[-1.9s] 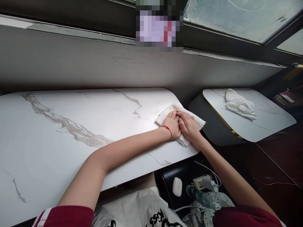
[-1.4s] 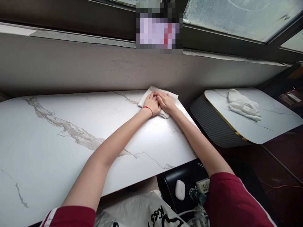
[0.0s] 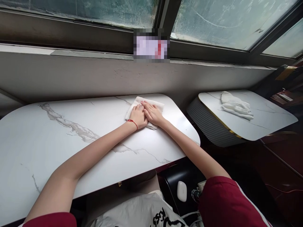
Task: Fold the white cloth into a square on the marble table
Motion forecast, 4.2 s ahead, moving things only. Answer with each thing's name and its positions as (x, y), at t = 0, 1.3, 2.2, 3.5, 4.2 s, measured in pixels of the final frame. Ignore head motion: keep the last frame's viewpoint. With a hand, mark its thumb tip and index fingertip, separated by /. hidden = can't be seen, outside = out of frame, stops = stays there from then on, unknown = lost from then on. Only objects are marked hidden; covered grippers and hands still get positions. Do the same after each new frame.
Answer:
folded white cloth: (145, 113) (139, 129) (118, 106) (100, 141) (81, 169)
left hand: (147, 116)/(147, 106) (137, 130)/(138, 121) (114, 107)/(117, 102) (90, 146)/(97, 137) (69, 176)/(76, 157)
right hand: (145, 110)/(140, 103) (138, 126)/(129, 115) (116, 105)/(109, 99) (92, 143)/(86, 131) (74, 187)/(63, 157)

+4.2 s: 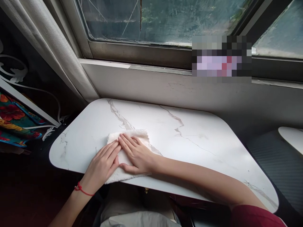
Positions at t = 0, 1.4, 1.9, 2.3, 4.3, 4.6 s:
folded white cloth: (126, 155) (112, 108) (102, 112) (81, 136) (116, 142) (117, 142)
left hand: (117, 157)/(125, 144) (104, 113)/(106, 106) (94, 117)/(95, 111) (75, 150)/(75, 137) unknown
right hand: (119, 167)/(118, 140) (105, 110)/(106, 101) (94, 117)/(96, 106) (75, 148)/(70, 132) (109, 150)/(109, 131) unknown

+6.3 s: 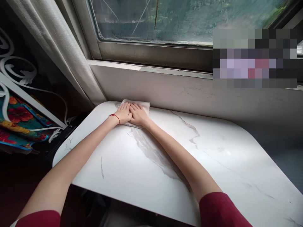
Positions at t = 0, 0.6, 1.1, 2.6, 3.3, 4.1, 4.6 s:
folded white cloth: (134, 112) (135, 110) (137, 132) (142, 153) (167, 121) stops
left hand: (130, 113)/(130, 104) (134, 110)/(131, 101) (135, 136)/(133, 121) (136, 155)/(138, 136) (165, 122)/(163, 111) (166, 121)/(165, 110) (167, 122)/(167, 110)
right hand: (128, 117)/(128, 106) (133, 114)/(130, 105) (131, 141)/(130, 124) (132, 174)/(132, 146) (162, 130)/(159, 115) (162, 127)/(159, 113) (162, 127)/(161, 115)

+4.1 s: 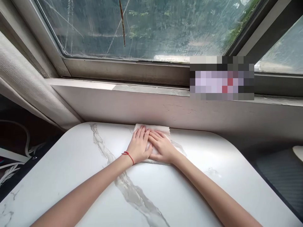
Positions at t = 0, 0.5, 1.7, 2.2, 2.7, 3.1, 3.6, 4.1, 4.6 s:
folded white cloth: (151, 143) (151, 142) (199, 204) (196, 148) (195, 141) (199, 147) (249, 204) outside (293, 223)
left hand: (151, 144)/(149, 130) (152, 145)/(150, 130) (200, 211)/(196, 175) (195, 149)/(192, 135) (196, 140)/(192, 128) (200, 148)/(197, 134) (252, 212)/(241, 179) outside/(288, 218) outside/(287, 197)
right hand: (146, 153)/(142, 136) (146, 153)/(144, 137) (190, 225)/(184, 187) (191, 157)/(186, 141) (194, 148)/(188, 135) (198, 155)/(192, 141) (244, 219)/(234, 188) outside outside/(275, 202)

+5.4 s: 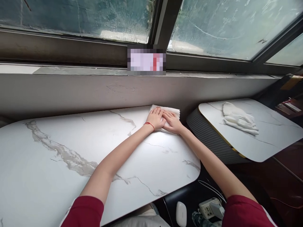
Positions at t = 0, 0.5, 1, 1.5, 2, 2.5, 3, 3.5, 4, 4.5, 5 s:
folded white cloth: (164, 119) (160, 114) (157, 131) (164, 171) (154, 155) (144, 131) (136, 118) (135, 118) (135, 127) (132, 166) (121, 177)
left hand: (164, 119)/(163, 110) (159, 113)/(159, 107) (158, 133)/(157, 118) (167, 176)/(162, 150) (157, 157)/(153, 135) (145, 133)/(142, 118) (135, 116)/(131, 109) (132, 116)/(129, 108) (131, 127)/(131, 116) (128, 166)/(128, 147) (117, 174)/(117, 153)
right hand: (161, 124)/(159, 115) (157, 119)/(155, 110) (154, 138)/(153, 124) (159, 184)/(156, 162) (152, 166)/(146, 147) (140, 140)/(136, 126) (136, 117)/(127, 114) (135, 116)/(126, 113) (135, 127)/(127, 123) (132, 167)/(120, 158) (119, 177)/(107, 168)

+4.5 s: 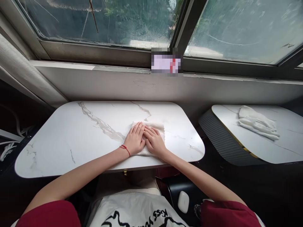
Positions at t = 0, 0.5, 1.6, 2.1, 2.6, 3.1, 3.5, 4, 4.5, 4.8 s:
folded white cloth: (146, 138) (138, 143) (117, 109) (108, 121) (89, 156) (91, 145) (90, 127) (78, 114) (72, 113) (69, 123)
left hand: (143, 138)/(144, 125) (135, 141)/(137, 128) (114, 109)/(113, 102) (106, 120)/(106, 112) (85, 161)/(81, 144) (89, 145)/(85, 132) (86, 123)/(88, 117) (76, 112)/(77, 107) (67, 113)/(68, 108) (64, 121)/(67, 116)
right hand: (146, 138)/(138, 131) (137, 142)/(129, 135) (117, 107)/(111, 107) (107, 121)/(103, 118) (86, 163)/(79, 155) (91, 148)/(83, 145) (87, 128)/(84, 124) (77, 115)/(73, 113) (69, 115)/(64, 113) (64, 125)/(62, 120)

